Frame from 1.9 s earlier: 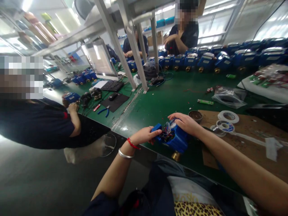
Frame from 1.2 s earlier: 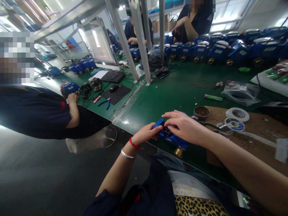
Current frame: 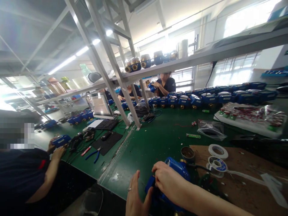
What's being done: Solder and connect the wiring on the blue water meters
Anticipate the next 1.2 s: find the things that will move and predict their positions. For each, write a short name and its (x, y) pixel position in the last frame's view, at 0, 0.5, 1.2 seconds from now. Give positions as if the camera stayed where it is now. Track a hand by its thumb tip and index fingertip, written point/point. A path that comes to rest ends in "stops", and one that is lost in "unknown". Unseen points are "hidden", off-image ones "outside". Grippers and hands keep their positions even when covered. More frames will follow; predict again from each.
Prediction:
left hand: (148, 187)/(142, 174) (151, 188)/(154, 190) (156, 193)/(160, 191)
right hand: (158, 179)/(153, 182) (155, 180)/(149, 180) (164, 188)/(156, 187)

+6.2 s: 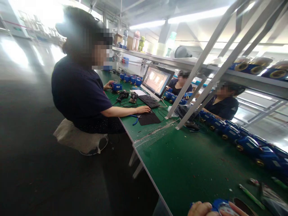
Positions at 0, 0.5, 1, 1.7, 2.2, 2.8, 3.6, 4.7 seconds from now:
blue water meter with exposed wires: hidden hidden outside outside (236, 211) (240, 215) (237, 211) (234, 209)

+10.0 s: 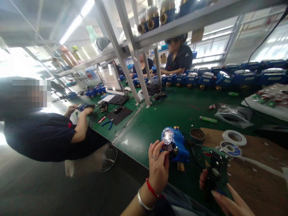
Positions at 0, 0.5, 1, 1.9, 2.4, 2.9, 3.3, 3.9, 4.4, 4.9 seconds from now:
blue water meter with exposed wires: (174, 145) (173, 143) (172, 142) (166, 142) stops
green and black wire stripper: (218, 173) (214, 177) (198, 175) (174, 159) stops
right hand: (213, 186)/(205, 175) (212, 196)/(202, 180) (205, 199)/(188, 181) (171, 174)/(174, 171) (171, 173)/(175, 174) (172, 173)/(176, 175) (170, 173)/(175, 173) (173, 173)/(175, 172) stops

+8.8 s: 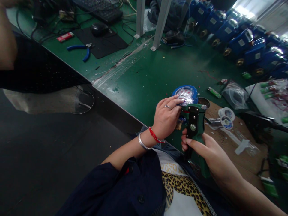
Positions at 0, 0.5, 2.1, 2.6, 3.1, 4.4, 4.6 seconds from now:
blue water meter with exposed wires: (185, 101) (185, 101) (185, 101) (186, 103) (188, 105) (189, 105) (185, 106)
green and black wire stripper: (194, 127) (195, 127) hidden (204, 134) (238, 139) (222, 136) (225, 136)
left hand: (182, 109)/(183, 110) (182, 110)/(183, 111) (182, 110)/(183, 111) (182, 110)/(183, 111) (179, 111)/(181, 111) (172, 120)/(172, 103) (167, 120)/(168, 100)

